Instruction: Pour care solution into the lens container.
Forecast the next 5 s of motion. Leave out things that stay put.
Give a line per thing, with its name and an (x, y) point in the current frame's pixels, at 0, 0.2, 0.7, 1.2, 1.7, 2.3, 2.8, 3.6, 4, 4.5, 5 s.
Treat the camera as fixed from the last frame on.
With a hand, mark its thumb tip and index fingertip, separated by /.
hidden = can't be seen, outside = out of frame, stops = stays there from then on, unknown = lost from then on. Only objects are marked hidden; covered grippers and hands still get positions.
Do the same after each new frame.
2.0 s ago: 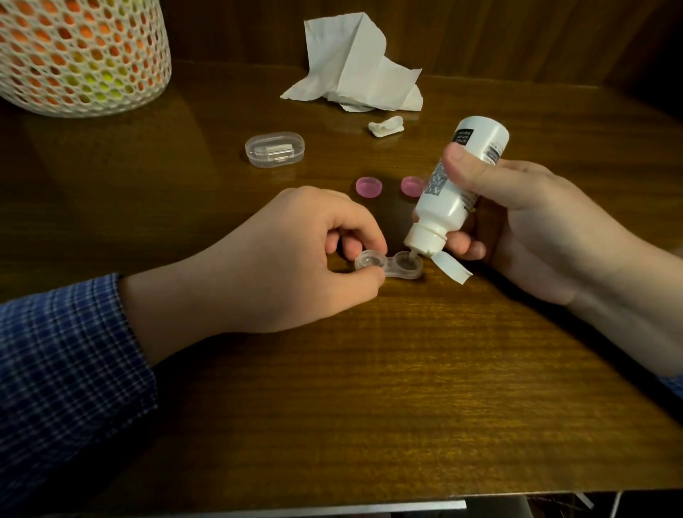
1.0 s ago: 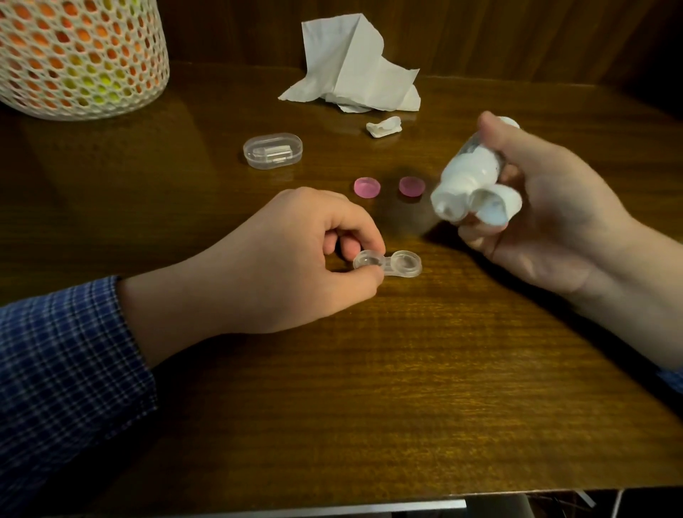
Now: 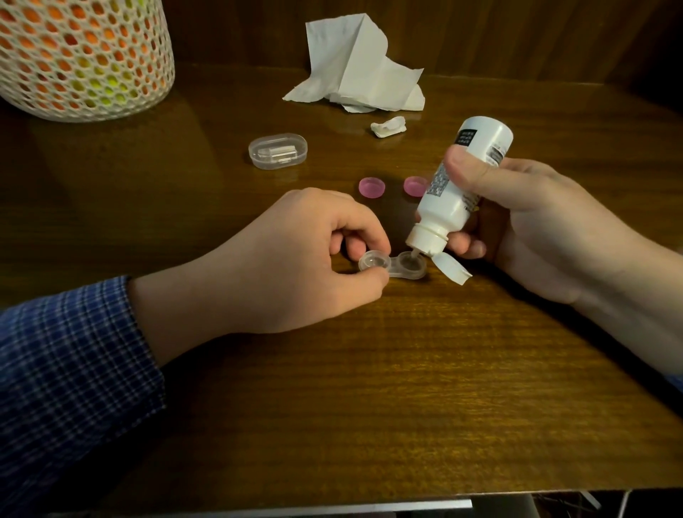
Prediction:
white care solution bottle: (461, 184) (461, 183) (462, 177) (486, 166) (491, 165) (468, 180) (466, 180) (468, 178) (467, 180) (464, 182) (467, 177)
clear two-well contact lens container: (393, 266) (392, 265) (392, 265) (406, 267) (416, 270) (403, 258) (396, 257) stops
left hand: (392, 281)/(405, 263) (392, 281)/(405, 263) (392, 281)/(403, 262) (412, 293)/(407, 275) (423, 299)/(449, 181) (414, 270)/(414, 185) (410, 265)/(405, 193) (404, 265)/(398, 199) stops
right hand: (444, 151)/(423, 186) (446, 154)/(423, 185) (454, 140)/(420, 187) (491, 114)/(470, 149) (491, 116)/(470, 150) (459, 139)/(415, 185) (451, 146)/(433, 174) (454, 142)/(439, 170) (452, 142)/(436, 174) (450, 152)/(434, 180) (450, 154)/(425, 188)

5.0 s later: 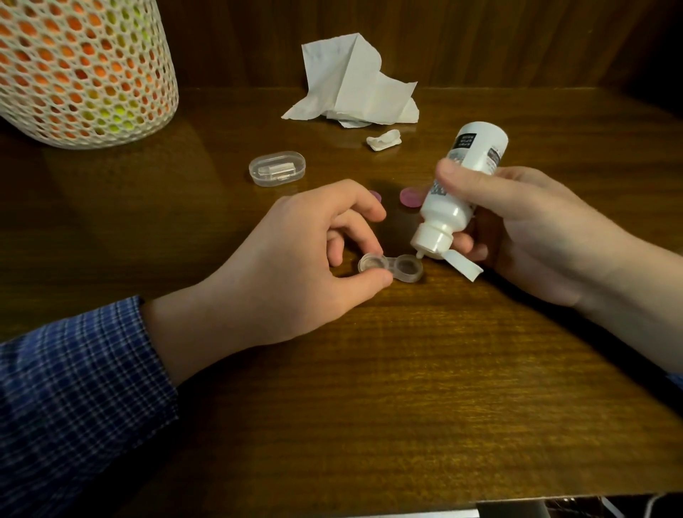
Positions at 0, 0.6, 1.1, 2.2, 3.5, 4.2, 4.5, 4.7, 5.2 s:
right hand: (440, 167)/(419, 200) (435, 160)/(418, 189) (432, 161)/(420, 189) (457, 135)/(436, 172) (437, 166)/(420, 194) (440, 155)/(424, 195) (436, 160)/(418, 191) (437, 161)/(418, 190) (443, 141)/(425, 180)

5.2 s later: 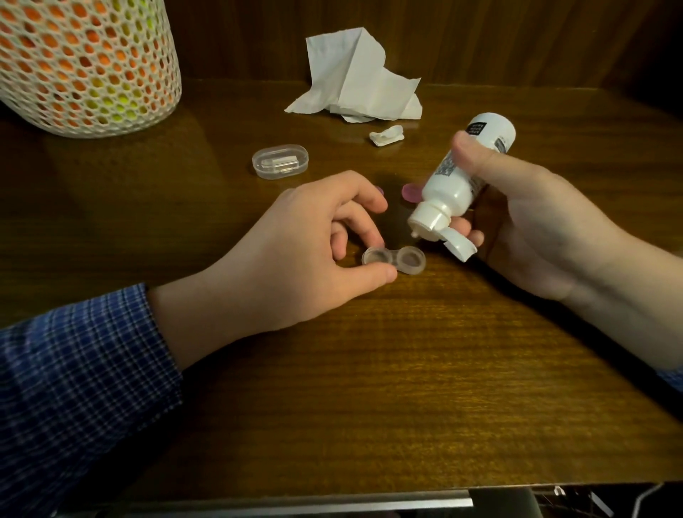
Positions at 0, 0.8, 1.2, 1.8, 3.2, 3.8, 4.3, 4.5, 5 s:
white care solution bottle: (462, 176) (419, 183) (419, 184) (420, 184) (516, 138) (482, 140) (448, 157) (465, 142) (478, 149)
left hand: (399, 273)/(393, 204) (388, 276)/(387, 203) (388, 275)/(385, 203) (388, 274)/(386, 200) (396, 269)/(394, 201) (409, 262)/(398, 181) (363, 84)/(326, 101) (375, 97)/(369, 93) (416, 180)/(415, 100)
right hand: (447, 136)/(428, 176) (403, 158)/(394, 191) (402, 160)/(394, 190) (405, 161)/(395, 194) (521, 115)/(484, 136) (494, 113)/(439, 132) (452, 149)/(432, 161) (459, 143)/(439, 145) (452, 174)/(449, 147)

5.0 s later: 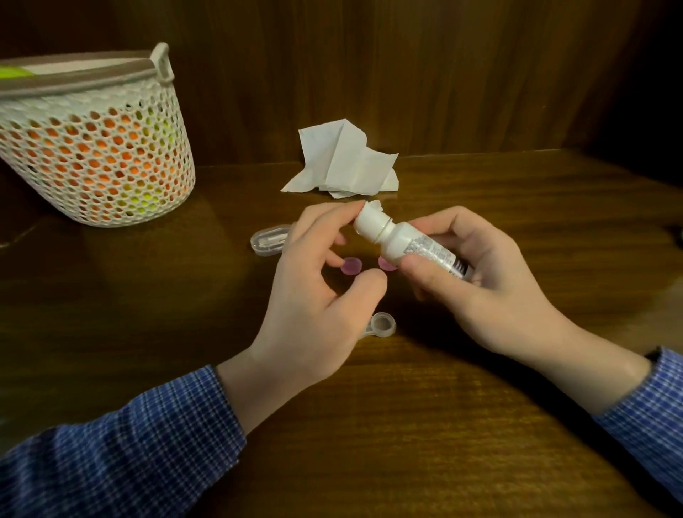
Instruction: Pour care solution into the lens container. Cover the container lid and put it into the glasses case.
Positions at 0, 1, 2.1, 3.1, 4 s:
white care solution bottle: (414, 246) (545, 194) (551, 199) stops
pink round lid: (386, 263) (386, 263) (395, 263) (379, 318) (376, 326)
left hand: (374, 265)/(370, 202) (528, 195)/(567, 143) (373, 353)/(369, 255) (366, 337)/(362, 256) (368, 336)/(364, 258)
right hand: (403, 260)/(402, 235) (508, 196)/(548, 181) (386, 267)/(373, 231) (384, 341)/(374, 312) (377, 340)/(370, 325)

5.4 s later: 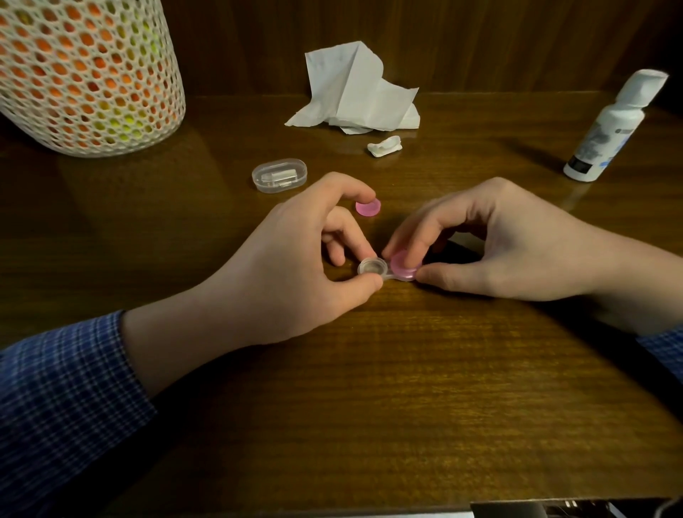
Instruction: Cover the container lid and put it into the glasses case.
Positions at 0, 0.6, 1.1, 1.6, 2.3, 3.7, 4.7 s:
pink round lid: (403, 264) (406, 266) (404, 266) (405, 266) (403, 268) (404, 268) (368, 255)
left hand: (391, 279)/(387, 195) (390, 279)/(386, 195) (390, 279)/(387, 197) (389, 280)/(384, 204) (390, 280)/(383, 210) (389, 281)/(381, 215) (372, 282)/(379, 206)
right hand: (418, 278)/(400, 269) (405, 287)/(398, 269) (398, 288)/(405, 277) (400, 288)/(410, 282) (402, 288)/(399, 272) (389, 282)/(382, 270) (403, 284)/(371, 213)

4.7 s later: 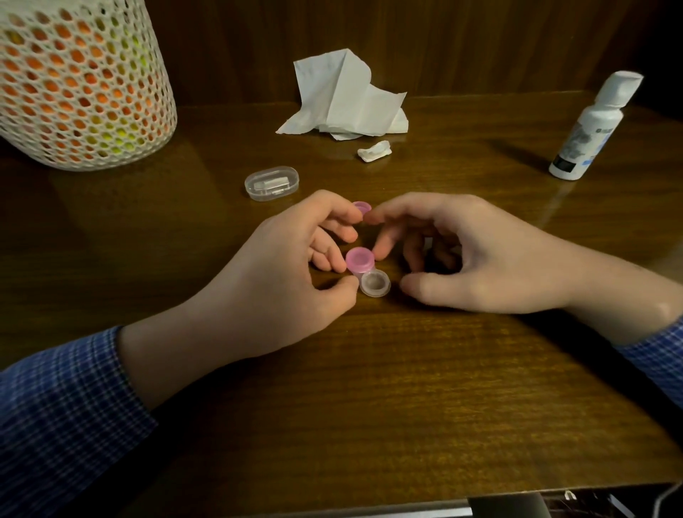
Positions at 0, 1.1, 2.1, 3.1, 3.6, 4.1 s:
clear two-well contact lens container: (368, 273) (353, 261) (351, 264) stops
pink round lid: (360, 260) (336, 262) stops
pink round lid: (362, 207) (358, 211) (367, 249) (366, 259) stops
left hand: (365, 285)/(369, 211) (354, 274)/(354, 260) stops
right hand: (395, 286)/(362, 219) (348, 217)/(337, 180) (370, 265)/(370, 253) (368, 276)/(356, 260) stops

